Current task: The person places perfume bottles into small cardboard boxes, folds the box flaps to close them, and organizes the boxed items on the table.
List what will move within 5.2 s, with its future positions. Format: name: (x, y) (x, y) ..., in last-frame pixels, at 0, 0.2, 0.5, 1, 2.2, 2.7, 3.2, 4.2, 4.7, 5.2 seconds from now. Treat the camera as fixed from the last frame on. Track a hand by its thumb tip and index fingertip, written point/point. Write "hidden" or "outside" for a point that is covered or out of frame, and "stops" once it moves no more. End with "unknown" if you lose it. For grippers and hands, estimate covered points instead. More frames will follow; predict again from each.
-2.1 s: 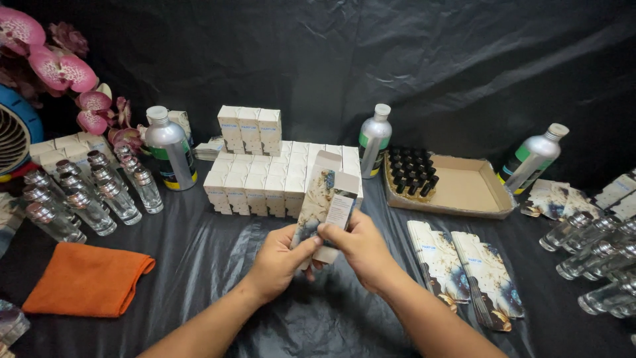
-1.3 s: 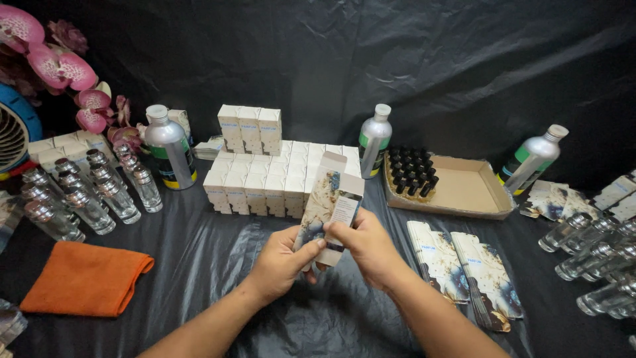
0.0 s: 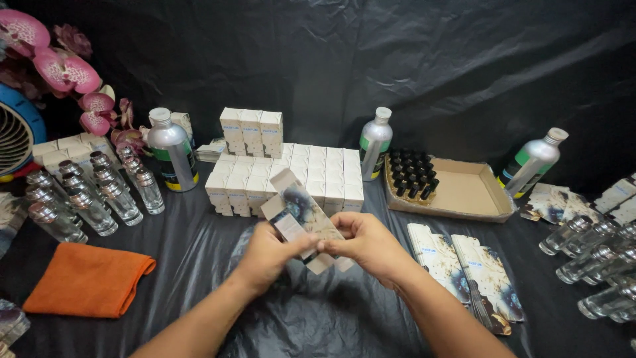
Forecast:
patterned cardboard perfume box: (305, 221) (306, 221) (305, 221) (305, 220) (315, 214) (315, 232) (323, 246) (336, 269) stops
left hand: (323, 238)/(315, 232) (310, 222)/(304, 220) (310, 224)/(304, 223) (322, 237)/(316, 232) (295, 226)/(294, 216) (304, 231)/(297, 215) (319, 249)/(321, 212) (331, 265)/(339, 236) stops
right hand: (315, 247)/(319, 237) (314, 249)/(320, 239) (316, 246)/(319, 237) (314, 245)/(319, 238) (313, 244)/(312, 220) (315, 236)/(333, 189) (319, 237)/(322, 209) (332, 217)/(334, 212) (336, 215)/(337, 211) (339, 213)/(335, 207)

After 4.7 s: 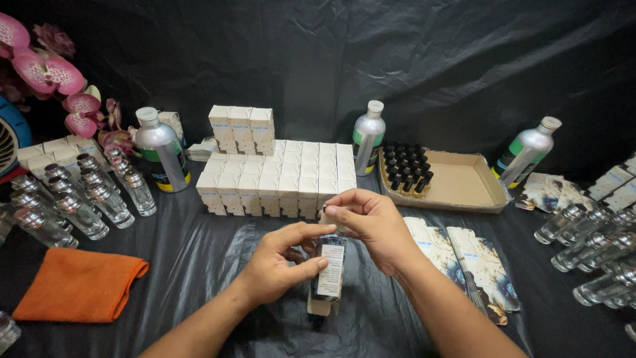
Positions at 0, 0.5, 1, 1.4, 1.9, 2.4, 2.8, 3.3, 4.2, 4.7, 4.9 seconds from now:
patterned cardboard perfume box: (329, 266) (325, 265) (328, 267) (329, 265) (330, 267) (325, 266) (323, 263) (320, 258) stops
left hand: (325, 261)/(334, 232) (321, 260)/(332, 231) (324, 262)/(334, 233) (325, 260)/(334, 232) (325, 262)/(335, 233) (321, 260)/(332, 232) (318, 257)/(328, 228) (314, 251)/(312, 226) (311, 249)/(306, 217) (314, 252)/(310, 217) (315, 254)/(312, 220)
right hand: (328, 211)/(329, 208) (330, 210)/(326, 204) (331, 212)/(327, 207) (331, 211)/(327, 204) (325, 215)/(325, 209) (333, 211)/(326, 205) (337, 213)/(323, 204) (330, 224)/(321, 216) (328, 223)/(315, 218) (327, 225)/(319, 222) (327, 225)/(321, 223)

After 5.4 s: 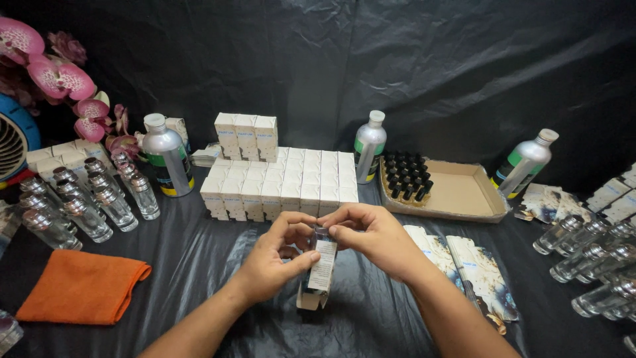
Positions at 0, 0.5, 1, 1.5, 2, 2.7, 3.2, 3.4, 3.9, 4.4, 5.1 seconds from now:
patterned cardboard perfume box: (319, 264) (311, 237) (326, 232) (324, 250) (333, 262) stops
left hand: (316, 256)/(315, 223) (298, 230)/(299, 208) (328, 267)/(314, 214) (326, 264)/(326, 223) (334, 277)/(335, 236) (334, 278)/(335, 236) (333, 276)/(335, 237) (333, 277)/(334, 236) (335, 281)/(335, 241) (335, 281)/(336, 240) (332, 276)/(334, 237)
right hand: (330, 231)/(322, 231) (311, 263)/(318, 204) (329, 220)/(355, 182) (339, 208)/(333, 180) (331, 216)/(329, 210) (332, 219)/(328, 213) (334, 218)/(327, 210) (339, 218)/(327, 209) (328, 222)/(326, 214) (328, 223)/(328, 215) (336, 217)/(328, 209)

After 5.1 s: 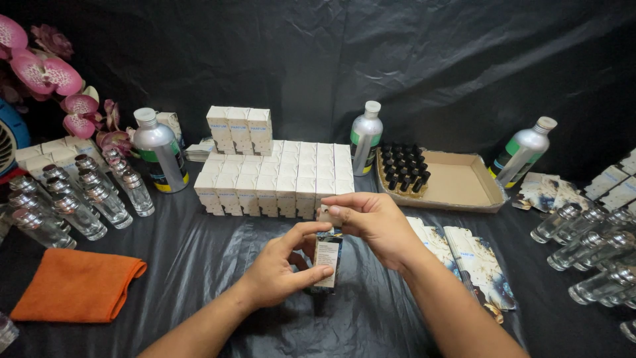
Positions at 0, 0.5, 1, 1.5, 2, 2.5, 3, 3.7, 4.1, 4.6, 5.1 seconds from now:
patterned cardboard perfume box: (325, 259) (321, 261) (320, 251) (312, 235) (311, 230) (313, 233) (315, 233) (310, 236) (307, 227) (311, 236) (310, 235)
small black-capped perfume bottle: hidden hidden hidden hidden (426, 179) (426, 176) (397, 152) (312, 214) hidden hidden hidden
left hand: (327, 270)/(329, 231) (324, 277)/(332, 223) (322, 269)/(313, 214) (318, 252)/(306, 205) (315, 246)/(310, 215) (317, 247)/(314, 217) (317, 247)/(309, 212) (314, 249)/(305, 214) (309, 240)/(291, 186) (312, 247)/(311, 213) (310, 244)/(295, 204)
right hand: (331, 210)/(323, 202) (326, 213)/(313, 201) (322, 228)/(318, 184) (356, 206)/(355, 168) (443, 186)/(441, 175) (428, 181)/(425, 171) (407, 142)/(412, 121) (312, 207)/(309, 193) (311, 221)/(308, 207) (323, 200)/(331, 162) (316, 212)/(307, 202)

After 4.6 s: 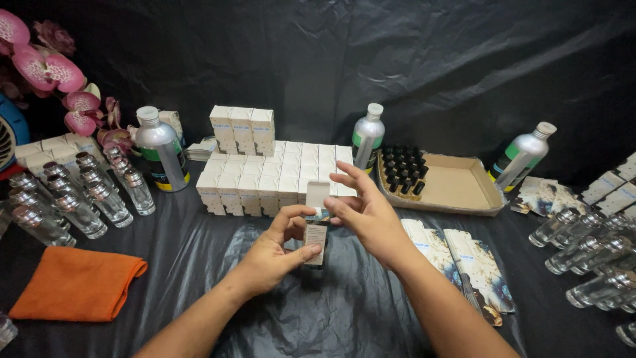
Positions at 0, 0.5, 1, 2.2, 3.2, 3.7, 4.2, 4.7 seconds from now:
patterned cardboard perfume box: (315, 238) (314, 236) (313, 238) (303, 221) (289, 149) (284, 134) stops
left hand: (316, 249)/(315, 215) (314, 246)/(298, 206) (316, 247)/(298, 204) (303, 228)/(294, 197) (284, 148)/(279, 137) (287, 130)/(285, 119) stops
right hand: (328, 202)/(336, 164) (321, 214)/(311, 204) (319, 214)/(313, 205) (298, 246)/(311, 205) (347, 248)/(352, 254) stops

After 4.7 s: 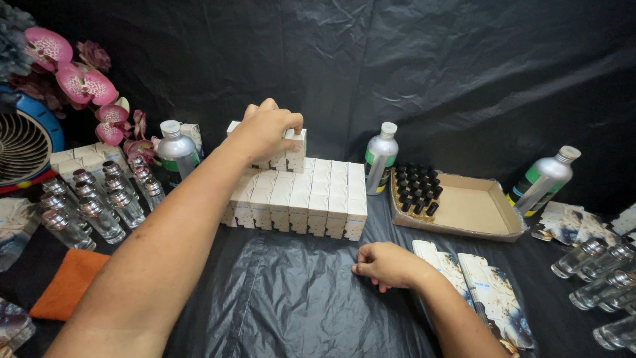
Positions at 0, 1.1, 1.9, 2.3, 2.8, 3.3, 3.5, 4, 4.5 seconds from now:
patterned cardboard perfume box: (442, 270) (442, 270) (442, 270) (442, 270) (442, 270) (442, 270) (442, 270) (442, 270) (454, 290)
left hand: (299, 146)/(299, 136) (284, 153)/(295, 123) (274, 152)/(292, 117) (298, 150)/(307, 121) (299, 150)/(307, 124) (293, 147)/(305, 128) (295, 146)/(308, 125) (316, 208)/(322, 189) (327, 274)/(332, 267)
right hand: (358, 269)/(362, 274) (359, 269)/(362, 274) (357, 270)/(363, 274) (359, 270)/(362, 274) (358, 269)/(362, 274) (359, 269)/(362, 275) (361, 269)/(364, 274) (421, 256)/(436, 252) (423, 269)/(441, 234)

